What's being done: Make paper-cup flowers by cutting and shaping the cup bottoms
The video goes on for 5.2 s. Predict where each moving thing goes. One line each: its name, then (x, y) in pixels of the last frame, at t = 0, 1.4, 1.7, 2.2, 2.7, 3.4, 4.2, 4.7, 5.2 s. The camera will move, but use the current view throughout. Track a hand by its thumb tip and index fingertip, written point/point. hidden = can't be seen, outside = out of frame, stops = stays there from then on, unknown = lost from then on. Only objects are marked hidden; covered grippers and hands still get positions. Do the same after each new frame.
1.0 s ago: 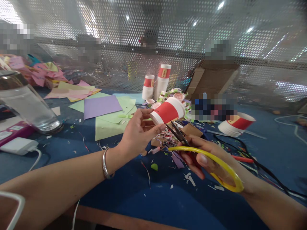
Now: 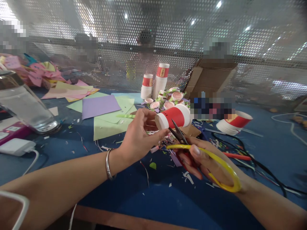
red and white paper cup: (173, 118) (179, 124) (179, 124) (180, 123) (180, 123) (186, 122) (180, 127) (181, 124) (179, 121)
scissors with yellow and red handles: (196, 155) (197, 157) (196, 158) (196, 159) (196, 159) (199, 160) (193, 162) stops
left hand: (169, 131)/(156, 119) (177, 136)/(161, 128) (176, 138)/(164, 129) (173, 137)/(167, 128) (171, 137)/(166, 131) (171, 140)/(169, 120) (177, 142)/(166, 131) (176, 133)/(165, 124) (174, 133)/(165, 124)
right hand: (188, 147)/(178, 155) (180, 141)/(179, 158) (178, 142)/(175, 159) (176, 143)/(176, 161) (177, 146)/(176, 163) (179, 146)/(181, 166) (173, 150)/(176, 167) (175, 148)/(177, 164) (175, 153)/(177, 168)

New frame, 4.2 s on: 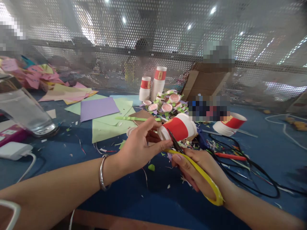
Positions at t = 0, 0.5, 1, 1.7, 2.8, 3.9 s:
red and white paper cup: (177, 129) (178, 126) (176, 123) (176, 124) (177, 126) (181, 129)
left hand: (174, 144)/(164, 133) (173, 135)/(163, 126) (171, 135)/(163, 126) (168, 141)/(166, 126) (170, 135)/(159, 124) (169, 139)/(160, 126)

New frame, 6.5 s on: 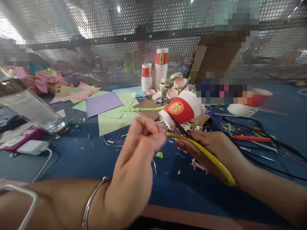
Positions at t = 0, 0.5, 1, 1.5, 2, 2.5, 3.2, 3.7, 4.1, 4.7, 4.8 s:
red and white paper cup: (181, 109) (183, 109) (185, 110) (183, 111) (187, 117) (189, 117) (184, 115) (185, 117) (185, 117) (189, 117) (194, 114)
scissors with yellow and red handles: (198, 146) (201, 146) (204, 150) (203, 153) (207, 156) (209, 158) (203, 155) (205, 154) (205, 153) (209, 159) (211, 159)
left hand: (158, 136)/(155, 141) (167, 112)/(167, 119) (177, 118)/(164, 118) (179, 121)/(162, 119) (183, 129)/(169, 125) (182, 137)/(177, 122) (176, 121)/(164, 120) (181, 129)/(169, 121) (179, 127)/(169, 120) (180, 137)/(176, 119) (184, 136)/(174, 114)
right hand: (176, 142)/(181, 151) (176, 141)/(173, 143) (178, 143)/(174, 148) (177, 145)/(185, 160) (179, 149)/(187, 160) (180, 149)/(189, 161) (177, 149)/(185, 160) (177, 147)/(183, 155) (177, 143)/(184, 157) (179, 146)/(186, 160) (179, 149)/(188, 162)

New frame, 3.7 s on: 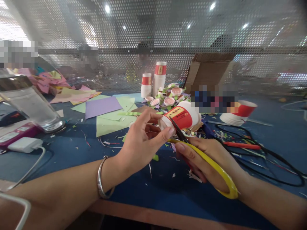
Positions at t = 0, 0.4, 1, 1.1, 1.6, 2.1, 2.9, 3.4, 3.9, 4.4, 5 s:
red and white paper cup: (180, 118) (179, 119) (183, 117) (187, 115) (181, 118) (179, 114) (179, 116) (182, 116) (183, 113) (183, 112) (177, 112)
scissors with yellow and red handles: (198, 154) (198, 152) (201, 158) (203, 158) (200, 158) (200, 155) (201, 158) (202, 158) (204, 157) (199, 155) (198, 153)
left hand: (176, 129)/(165, 122) (174, 127)/(165, 122) (175, 136)/(172, 119) (178, 135)/(170, 115) (177, 127)/(163, 123) (177, 124)/(160, 118) (174, 130)/(163, 121) (173, 135)/(168, 121) (175, 134)/(167, 119) (174, 134)/(167, 117) (172, 132)/(164, 117)
right hand: (172, 146)/(177, 156) (172, 142)/(178, 158) (174, 144)/(181, 161) (174, 146)/(182, 162) (173, 148)/(181, 163) (174, 145)/(180, 160) (175, 146)/(181, 163) (176, 147)/(184, 164) (175, 144)/(182, 160) (173, 145)/(171, 148) (173, 143)/(172, 148)

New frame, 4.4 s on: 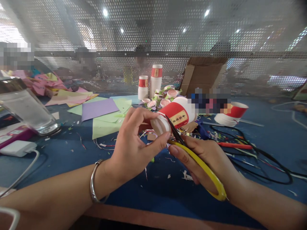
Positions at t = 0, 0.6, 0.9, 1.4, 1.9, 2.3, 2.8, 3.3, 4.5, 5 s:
red and white paper cup: (176, 114) (170, 114) (170, 114) (174, 116) (151, 134) (150, 134) (150, 138) (148, 141) (138, 141) (171, 111)
scissors with yellow and red handles: (191, 155) (190, 154) (192, 153) (196, 148) (184, 158) (179, 152) (179, 154) (174, 168) (171, 173) (171, 173)
white paper cup bottom: hidden hidden hidden (155, 130) (144, 108) (139, 112) (142, 117) (130, 106) (139, 109) (137, 108)
left hand: (167, 135)/(160, 119) (166, 133)/(158, 119) (165, 135)/(157, 121) (160, 137)/(162, 120) (144, 101)/(147, 101) (139, 104)/(142, 106) (142, 109)/(144, 114) (127, 100)/(129, 103) (136, 100)/(139, 100) (136, 101)/(138, 96)
right hand: (167, 146)/(166, 150) (166, 145)/(166, 149) (168, 145)/(165, 149) (171, 138)/(180, 153) (165, 150)/(174, 152) (162, 154)/(170, 148) (163, 159)/(169, 143) (165, 168)/(166, 150) (161, 154)/(150, 138) (186, 119)/(183, 118)

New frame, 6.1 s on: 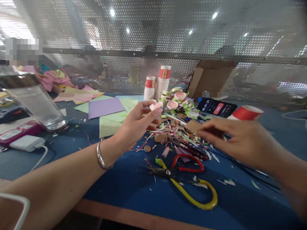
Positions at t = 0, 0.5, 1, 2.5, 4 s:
scissors with yellow and red handles: (183, 178) (180, 177) (193, 166) (197, 143) (203, 147)
white paper cup bottom: (155, 109) (152, 107) (151, 105) (176, 130) (181, 130)
left hand: (161, 108)/(158, 107) (162, 112)/(153, 101) (160, 109)/(151, 99) (189, 149)/(171, 124) (193, 144)/(176, 125)
right hand: (201, 134)/(200, 135) (186, 181)/(178, 173) (195, 169)/(193, 164) (183, 147)/(180, 135) (191, 144)/(193, 148)

